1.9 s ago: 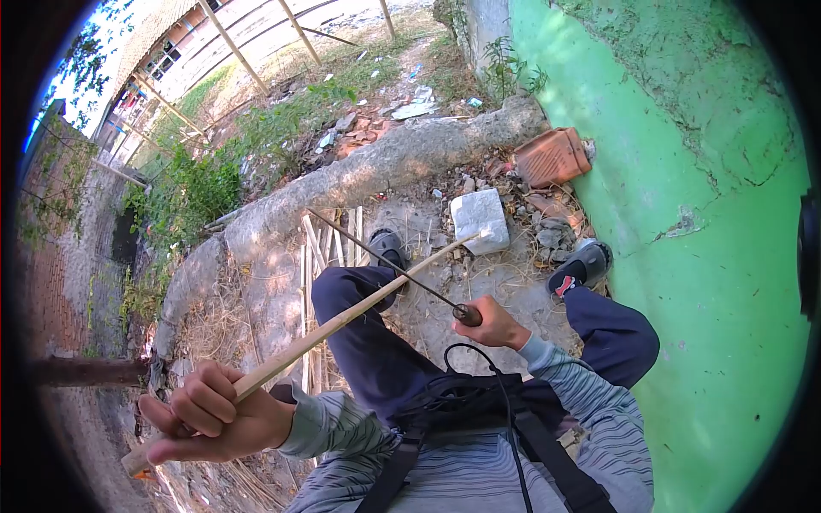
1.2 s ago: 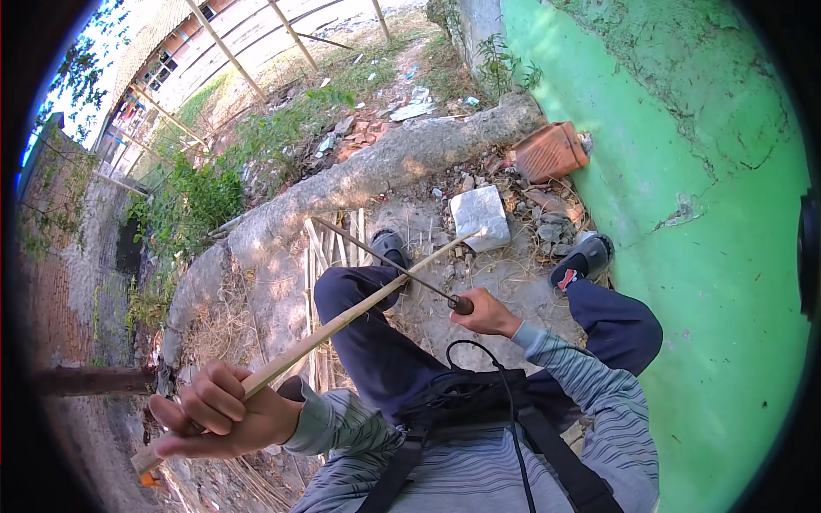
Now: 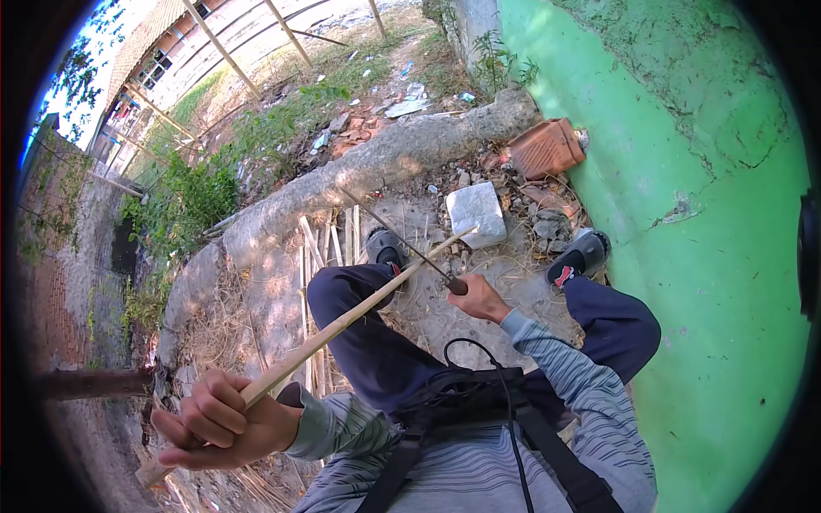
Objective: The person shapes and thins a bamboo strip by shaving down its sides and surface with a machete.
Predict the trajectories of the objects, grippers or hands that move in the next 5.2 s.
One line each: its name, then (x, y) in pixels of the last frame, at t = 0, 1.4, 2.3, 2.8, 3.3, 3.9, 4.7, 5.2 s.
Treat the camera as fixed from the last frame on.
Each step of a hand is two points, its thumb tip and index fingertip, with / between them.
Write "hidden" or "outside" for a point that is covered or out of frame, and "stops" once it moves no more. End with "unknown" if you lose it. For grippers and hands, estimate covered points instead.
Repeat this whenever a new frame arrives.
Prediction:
long bamboo strip: (333, 328) (339, 299) (334, 297) (331, 309) (323, 310) (322, 335) (333, 321) (337, 312)
machete with dark handle: (405, 242) (466, 241) (483, 267) (493, 285) (492, 284) (485, 278) (457, 253) (430, 254)
left hand: (161, 457)/(195, 436) (145, 433)/(181, 414) (144, 422)/(179, 407) (144, 421)/(179, 409) (148, 394)/(176, 382) (160, 428)/(160, 372) (162, 441)/(192, 402) (168, 451)/(201, 411)
right hand: (448, 297)/(460, 296) (476, 283)/(483, 287) (485, 307)/(489, 314) (487, 309)/(490, 313) (485, 310)/(489, 315) (478, 307)/(485, 315) (466, 302)/(475, 303) (456, 298)/(465, 299)

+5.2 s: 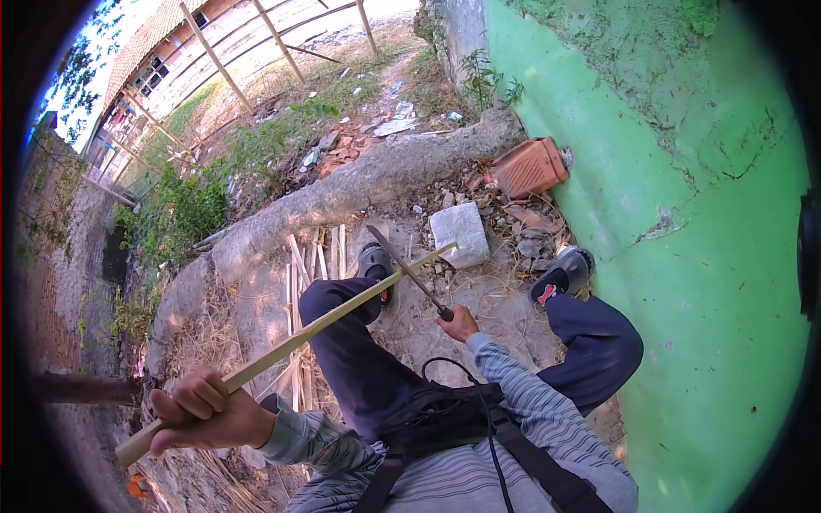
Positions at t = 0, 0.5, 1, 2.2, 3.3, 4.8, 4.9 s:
long bamboo strip: (310, 331) (310, 328) hidden (306, 324) (351, 327) (335, 344) (337, 345)
machete with dark handle: (410, 274) (410, 265) (417, 261) (464, 288) (445, 283) (365, 296) (368, 297)
right hand: (436, 317)/(445, 319) (435, 316)/(443, 318) (439, 309)/(447, 311) (458, 305)/(465, 311) (456, 316)/(464, 319) (434, 340)/(447, 337) (433, 344)/(445, 341)

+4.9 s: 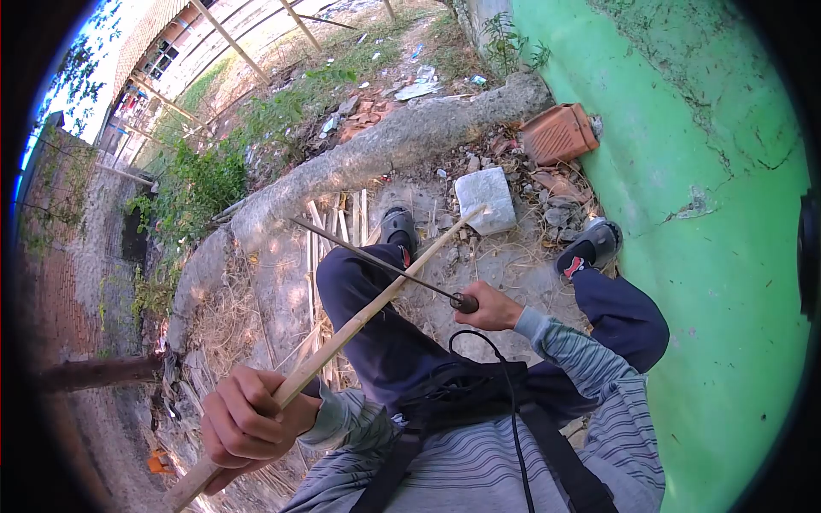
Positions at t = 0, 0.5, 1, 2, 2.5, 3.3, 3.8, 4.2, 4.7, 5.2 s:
long bamboo strip: (353, 326) (354, 338) (381, 323) (359, 329) (355, 342) (347, 312) (245, 330) (175, 270) (203, 168) (222, 142)
machete with dark handle: (389, 267) (366, 269) (353, 278) (443, 224) (475, 228) (454, 235) (477, 237) (441, 220) (426, 171) (473, 213)
left hand: (207, 496)/(255, 455) (217, 505)/(268, 466) outside/(284, 474) (203, 494)/(251, 449) (207, 501)/(256, 457) (208, 473)/(255, 452) (164, 434)/(204, 401) (109, 290)/(151, 268) (93, 134)/(146, 136) (106, 129)/(154, 130)
right hand: (457, 318)/(469, 314) (444, 329)/(456, 324) (445, 322)/(459, 318) (468, 280)/(478, 282) (488, 268)/(496, 272) (475, 285)/(484, 289) (482, 277)/(487, 281) (454, 272)/(461, 276) (442, 203)/(448, 226) (465, 234)/(475, 246)

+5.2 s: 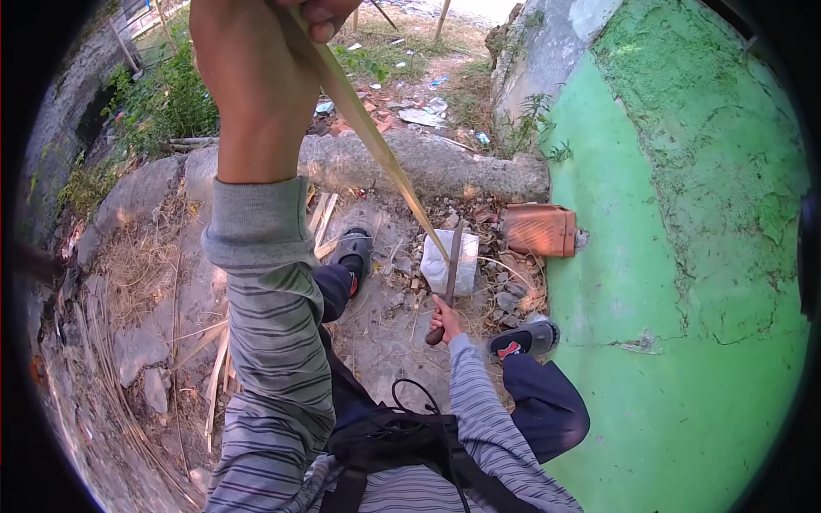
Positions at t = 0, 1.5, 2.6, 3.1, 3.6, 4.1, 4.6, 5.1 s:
long bamboo strip: (366, 128) (439, 165) (197, 242) (339, 181) (437, 301) (405, 288) (323, 316) (181, 384)
machete with dark handle: (452, 280) (453, 313) (448, 298) (550, 295) (614, 411) (582, 441) (531, 389) (491, 365)
right hand: (436, 296)/(439, 311) (438, 341)/(440, 347) (436, 322)/(437, 331) (518, 316)/(511, 332) (578, 430)/(566, 432) (535, 456)/(531, 465) (491, 422)/(491, 432) (474, 407)/(479, 414)

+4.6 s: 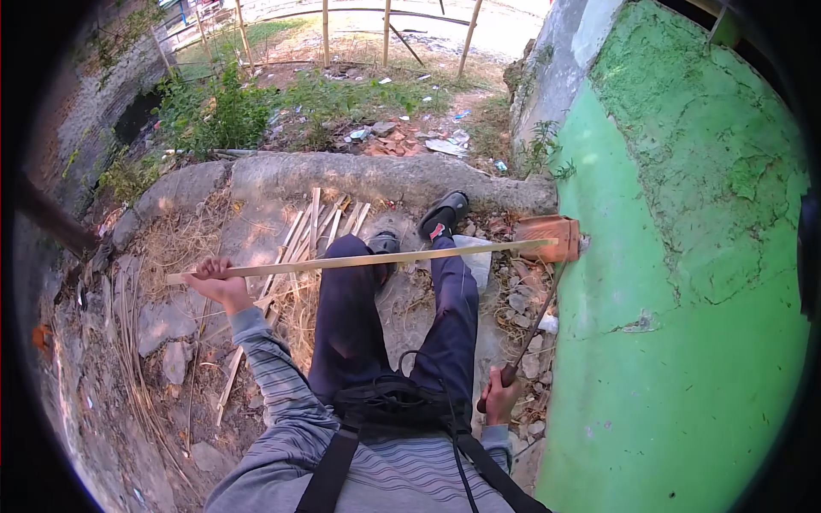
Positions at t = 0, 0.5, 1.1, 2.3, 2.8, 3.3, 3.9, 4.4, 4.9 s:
long bamboo strip: (359, 260) (267, 228) (319, 197) (430, 299) stops
machete with dark handle: (530, 336) (494, 315) (444, 225) (435, 262) (440, 305) (444, 318) (436, 316) (424, 289) (410, 281)
left hand: (181, 280)/(205, 276) (150, 290)/(191, 267) (323, 201)/(344, 199) (446, 304)/(435, 301) (448, 312)/(446, 312) (444, 302)/(448, 310) (443, 304)/(449, 311) (427, 308)/(438, 313) (408, 303)/(417, 304)
right hand: (494, 367)/(495, 379) (479, 353)/(484, 364) (429, 283)/(435, 294) (431, 313)/(430, 305) (432, 325)/(426, 316) (435, 315)/(426, 316) (428, 317)/(426, 321) (420, 315)/(426, 320) (441, 323)/(444, 311)

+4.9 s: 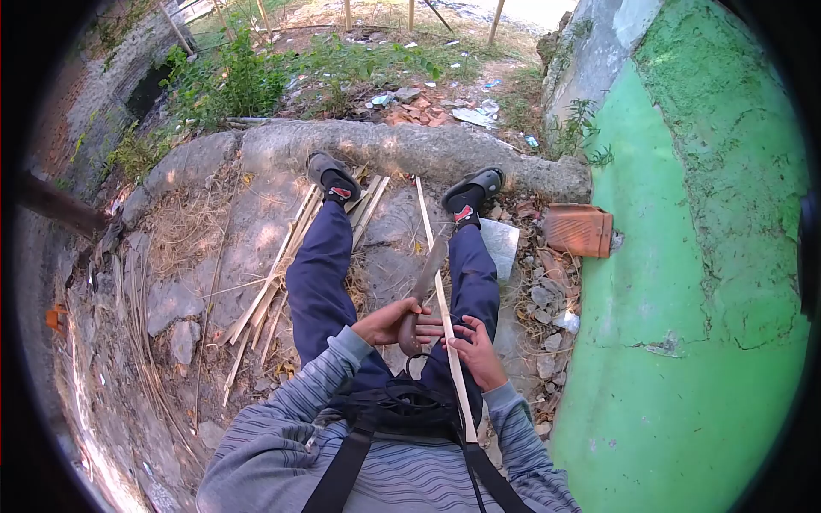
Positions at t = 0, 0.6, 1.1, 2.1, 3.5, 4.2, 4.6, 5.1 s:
long bamboo strip: (444, 308) (485, 297) (484, 227) (458, 240) (456, 238) (438, 244) (440, 255) (447, 270)
machete with dark handle: (423, 285) (396, 229) (388, 215) (455, 273) (439, 246) (433, 261) (437, 273) (442, 276)
left hand: (419, 311)/(429, 311) (402, 262)/(389, 272) (387, 264)/(375, 265) (424, 312)/(415, 305) (404, 289)/(400, 286) (393, 299)/(393, 294) (388, 306)/(390, 300) (393, 314)/(393, 309)
right hand: (455, 337)/(459, 320) (500, 344)/(486, 334) (496, 284)/(498, 271) (468, 307)/(456, 308) (477, 325)/(470, 332) (470, 338)/(463, 344) (490, 360)/(484, 368) (496, 386)/(496, 359)

